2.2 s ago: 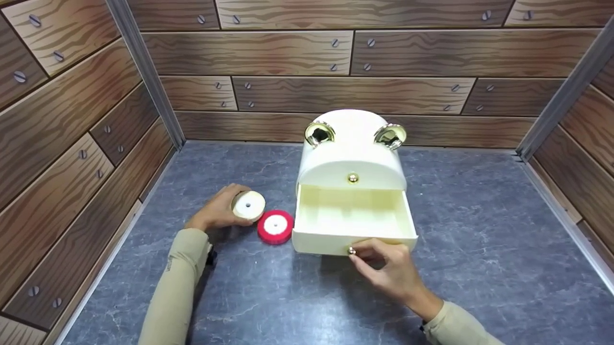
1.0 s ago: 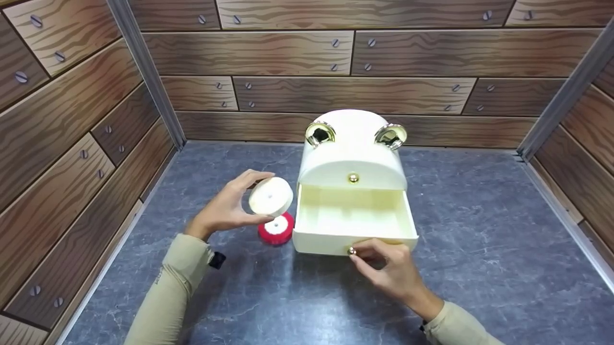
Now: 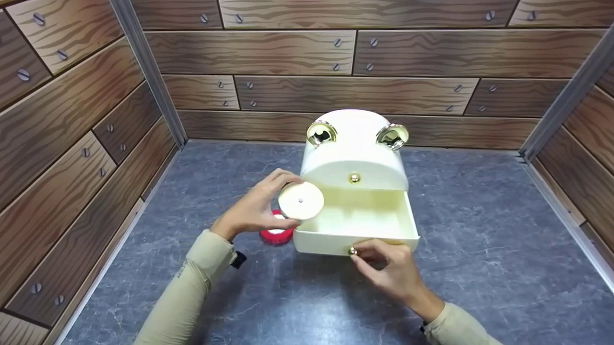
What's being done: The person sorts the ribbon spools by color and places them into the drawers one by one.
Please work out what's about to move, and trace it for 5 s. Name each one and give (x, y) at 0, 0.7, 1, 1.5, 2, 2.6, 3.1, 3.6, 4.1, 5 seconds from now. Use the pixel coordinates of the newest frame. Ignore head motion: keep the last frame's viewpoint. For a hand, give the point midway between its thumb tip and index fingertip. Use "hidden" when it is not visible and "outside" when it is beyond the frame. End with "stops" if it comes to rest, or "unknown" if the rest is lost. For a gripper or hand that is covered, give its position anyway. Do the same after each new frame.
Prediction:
cream ribbon spool: (300, 201) (323, 208) (329, 212) (331, 219) (330, 223) (329, 225) (329, 225) (329, 225) (329, 225) (330, 219)
left hand: (313, 207) (332, 213) (338, 217) (339, 225) (339, 227) (346, 214) (331, 157) (331, 152) stops

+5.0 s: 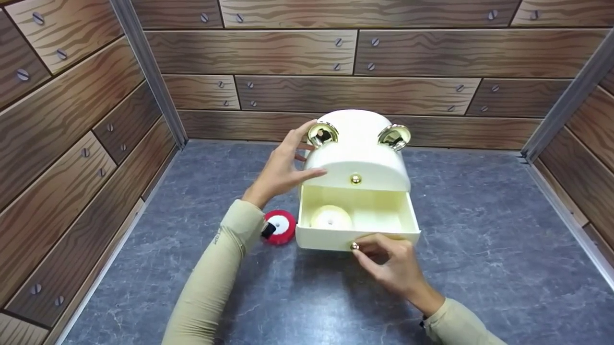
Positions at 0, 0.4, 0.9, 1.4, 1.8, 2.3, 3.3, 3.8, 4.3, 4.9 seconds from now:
cream ribbon spool: (331, 220) (331, 216) (331, 211) (331, 206) (330, 203) (331, 198) hidden hidden hidden hidden
cream rectangular drawer with gold knob: (357, 223) (357, 221) (356, 217) (356, 214) (355, 213) (355, 210) (354, 205) stops
right hand: (362, 251) (362, 247) (361, 241) (362, 236) (360, 232) (360, 226) (358, 216) (357, 212) stops

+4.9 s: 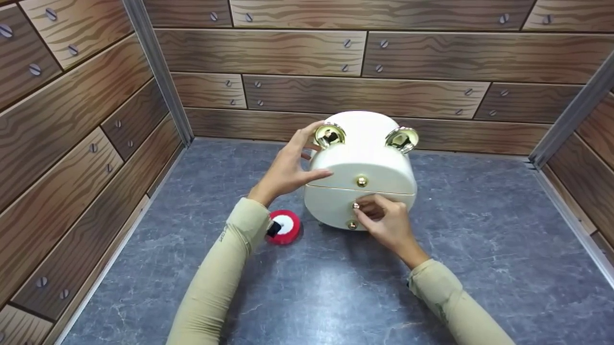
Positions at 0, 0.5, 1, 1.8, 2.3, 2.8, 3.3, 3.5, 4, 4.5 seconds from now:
right hand: (362, 212) (362, 210) (364, 210) (363, 212) (368, 222) (362, 231) stops

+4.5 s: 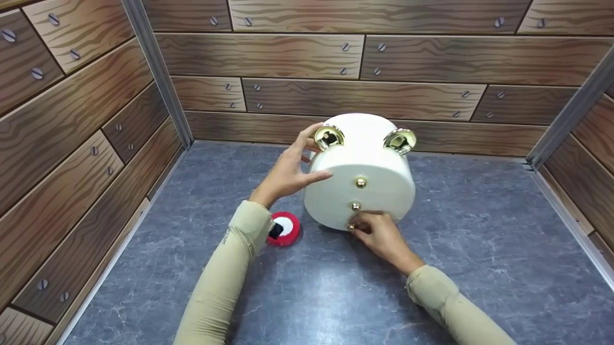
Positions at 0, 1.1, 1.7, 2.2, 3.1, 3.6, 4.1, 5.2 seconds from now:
cream curved-base drawer with gold knob: (351, 225) (352, 225) (353, 226) (353, 230) (355, 237) (355, 239) stops
right hand: (357, 231) (357, 232) (357, 240) (359, 247) (360, 259) (360, 263) (360, 266) (360, 269)

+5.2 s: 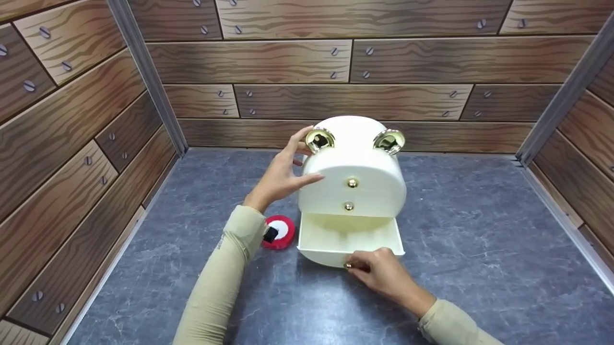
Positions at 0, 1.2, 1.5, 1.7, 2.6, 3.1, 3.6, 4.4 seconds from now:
red ribbon spool: (278, 232) (278, 232) (278, 232) (278, 232) (277, 231) (274, 230) (271, 219) (275, 219)
left hand: (327, 157) (282, 194) (283, 214) (285, 222) (288, 235) (286, 235) (284, 225) (289, 225)

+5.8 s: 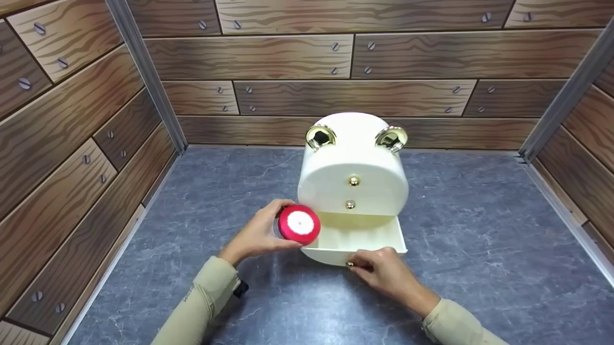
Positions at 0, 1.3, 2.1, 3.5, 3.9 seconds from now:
red ribbon spool: (299, 224) (348, 240) (348, 240) (348, 231) (347, 228)
left hand: (309, 228) (310, 226) (313, 169) (326, 159) (327, 157)
right hand: (358, 269) (358, 269) (359, 268) (358, 258) (357, 254)

